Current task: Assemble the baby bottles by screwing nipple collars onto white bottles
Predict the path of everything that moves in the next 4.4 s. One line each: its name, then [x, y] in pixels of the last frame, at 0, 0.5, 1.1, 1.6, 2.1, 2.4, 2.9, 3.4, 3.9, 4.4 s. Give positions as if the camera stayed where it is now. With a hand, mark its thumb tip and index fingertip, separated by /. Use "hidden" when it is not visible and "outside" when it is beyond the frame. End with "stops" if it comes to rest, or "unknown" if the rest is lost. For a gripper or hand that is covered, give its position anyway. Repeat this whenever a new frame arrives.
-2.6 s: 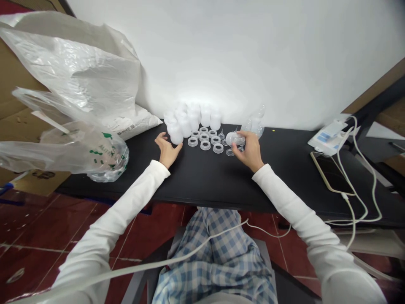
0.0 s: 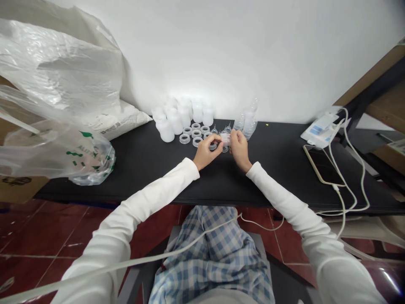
clear dome bottle cap: [230, 139] [228, 138] [228, 138] [231, 137] [227, 139] [226, 139] [224, 138] [227, 131] [270, 116] [257, 118]
translucent screw collar ring: [225, 139] [222, 138] [222, 137] [224, 137] [221, 139] [220, 139] [217, 137] [209, 132] [206, 131] [205, 131]
clear silicone nipple: hidden hidden hidden hidden hidden hidden [221, 137] [213, 131] [210, 130] [210, 130]
left hand: [225, 144]/[222, 144] [222, 141]/[216, 142] [220, 142]/[216, 140] [220, 144]/[221, 142] [219, 144]/[215, 144] [219, 142]/[215, 142] [215, 139]/[214, 139] [206, 126]/[207, 132] [208, 128]/[205, 131] [209, 129]/[202, 131]
right hand: [232, 127]/[234, 139] [227, 130]/[232, 139] [223, 137]/[228, 137] [226, 131]/[234, 139] [224, 131]/[231, 144] [221, 135]/[230, 143] [223, 144]/[218, 136] [230, 136]/[226, 132] [261, 117]/[271, 104] [254, 121]/[254, 114]

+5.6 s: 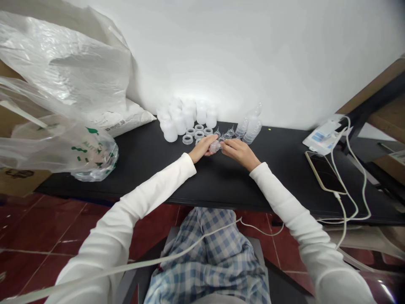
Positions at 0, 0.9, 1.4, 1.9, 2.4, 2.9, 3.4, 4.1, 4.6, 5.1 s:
translucent screw collar ring: [214, 147] [191, 138] [179, 146] [191, 147] [193, 145] stops
clear silicone nipple: [219, 144] [245, 138] [245, 146] [245, 146] [245, 146] [245, 146] hidden hidden hidden hidden
white baby bottle: hidden hidden hidden [258, 124] [256, 120] [279, 109] [223, 141] [215, 142] [215, 143] [211, 138]
clear dome bottle cap: [258, 109] [258, 109] [258, 109] [258, 109] [258, 107] [285, 105] [247, 138] [237, 145] [237, 145] [233, 139]
translucent screw collar ring: hidden hidden hidden hidden hidden [282, 106] [241, 138] [231, 143] [231, 143] [226, 138]
left hand: [221, 132]/[214, 146] [196, 145]/[194, 133] [182, 149]/[175, 143] [193, 151]/[191, 143] [194, 149]/[195, 140] [221, 143]/[219, 126] [225, 145]/[219, 136] [212, 130]/[210, 134] [213, 131]/[210, 134] [209, 125]/[204, 133]
right hand: [222, 149]/[219, 148] [246, 141]/[246, 137] [251, 147]/[243, 141] [262, 117]/[256, 112] [251, 106]/[250, 106] [271, 100]/[274, 91] unknown

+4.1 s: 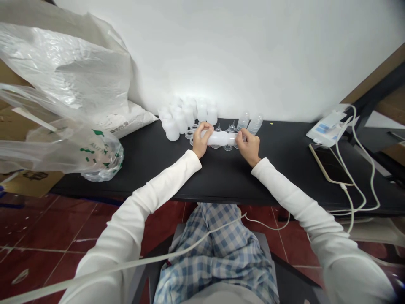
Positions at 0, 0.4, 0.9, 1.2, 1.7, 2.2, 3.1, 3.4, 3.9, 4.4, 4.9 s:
white baby bottle: [216, 139] [217, 139] [212, 135] [213, 136] [211, 132] [206, 128] [164, 134] [175, 134] stops
clear dome bottle cap: [237, 139] [237, 140] [233, 134] [235, 135] [234, 133] [242, 132] [246, 129] [247, 128] [244, 129] [242, 130] [236, 135]
translucent screw collar ring: [232, 139] [232, 139] [227, 134] [228, 135] [226, 133] [235, 131] [239, 129] [239, 128] [237, 129] [235, 131] [229, 135]
clear silicone nipple: hidden hidden [232, 134] [232, 133] [231, 133] [239, 132] [244, 129] [244, 128] [243, 129] [240, 130] [234, 135]
right hand: [237, 131]/[240, 141] [237, 131]/[240, 140] [227, 139]/[228, 135] [226, 142]/[228, 137] [229, 137]/[231, 132] [239, 133]/[234, 130] [244, 133]/[242, 123] [244, 132]/[241, 123] [243, 134]/[240, 124] [241, 134]/[238, 125] [230, 138]/[231, 128]

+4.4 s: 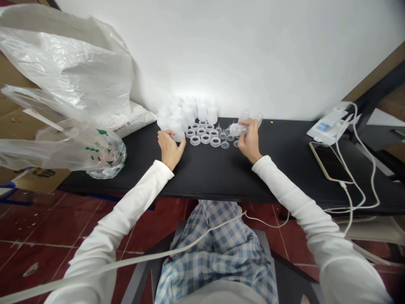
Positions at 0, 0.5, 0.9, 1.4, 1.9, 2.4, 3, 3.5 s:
clear dome bottle cap: [242, 129] [236, 134] [234, 133] [237, 134] [231, 133] [226, 133] [283, 111] [268, 113]
translucent screw collar ring: [234, 130] [228, 134] [226, 133] [229, 134] [223, 133] [213, 134] [203, 133] [206, 134]
clear silicone nipple: [239, 129] [233, 134] [231, 133] [233, 134] [227, 133] [216, 133] [205, 132] [207, 132]
left hand: [185, 136]/[174, 135] [228, 139]/[227, 141] [222, 135]/[223, 136] [225, 140]/[226, 140] [223, 136]/[217, 137] [212, 124]/[207, 135] [198, 119]/[198, 133] [203, 121]/[202, 132]
right hand: [240, 133]/[237, 124] [230, 137]/[231, 127] [227, 134]/[230, 127] [234, 129]/[237, 135] [223, 135]/[229, 134] [225, 144]/[225, 147] [272, 113]/[293, 98] [266, 115]/[269, 103]

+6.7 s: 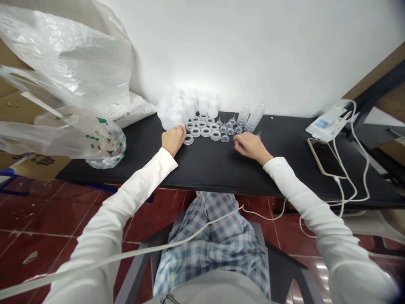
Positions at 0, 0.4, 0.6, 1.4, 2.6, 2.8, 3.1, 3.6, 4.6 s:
translucent screw collar ring: [216, 135] [216, 135] [216, 135] hidden [215, 127] [215, 127] [216, 126] [222, 131] [224, 128]
clear silicone nipple: [225, 138] hidden hidden hidden [225, 128] [223, 129] [220, 129] [224, 131] [225, 128]
left hand: [184, 128]/[181, 134] [217, 131]/[212, 134] [213, 131]/[209, 135] [222, 131]/[220, 131] [218, 127]/[217, 124] [213, 120]/[214, 122] [211, 118]/[215, 123] [223, 124]/[222, 128] [225, 129]/[221, 125]
right hand: [236, 141]/[233, 143] [223, 134]/[221, 136] [224, 133]/[222, 134] [223, 135]/[223, 136] [226, 132]/[226, 123] [224, 134]/[220, 129] [218, 138]/[216, 130] [225, 129]/[226, 129] [225, 128]/[228, 128]

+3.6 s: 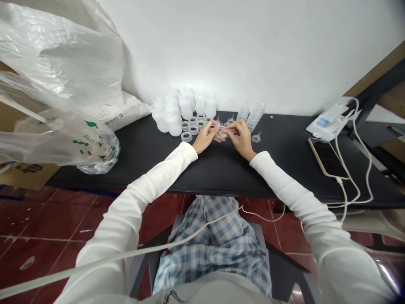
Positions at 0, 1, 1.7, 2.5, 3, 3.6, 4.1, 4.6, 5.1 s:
white baby bottle: [175, 126] [175, 126] [175, 126] [175, 126] [175, 126] [175, 126] [175, 126] [170, 115] [178, 120]
translucent screw collar ring: [220, 133] [222, 129] [223, 129] [223, 130] [224, 129] [226, 131] [217, 132] [225, 127] [225, 125]
clear silicone nipple: [222, 132] [223, 129] [224, 129] [224, 129] [224, 128] [227, 127] [220, 131] [229, 127] [229, 127]
left hand: [221, 125]/[220, 128] [224, 130]/[219, 126] [225, 129]/[221, 126] [225, 129]/[222, 130] [226, 133]/[221, 127] [227, 133]/[221, 129] [219, 128]/[214, 127] [181, 120]/[161, 109] [188, 126]/[176, 114]
right hand: [223, 130]/[225, 129] [223, 129]/[226, 128] [222, 129]/[228, 131] [222, 129]/[229, 131] [221, 130]/[229, 129] [224, 134]/[228, 126] [220, 132]/[218, 129] [229, 126]/[229, 124] [228, 127]/[229, 122]

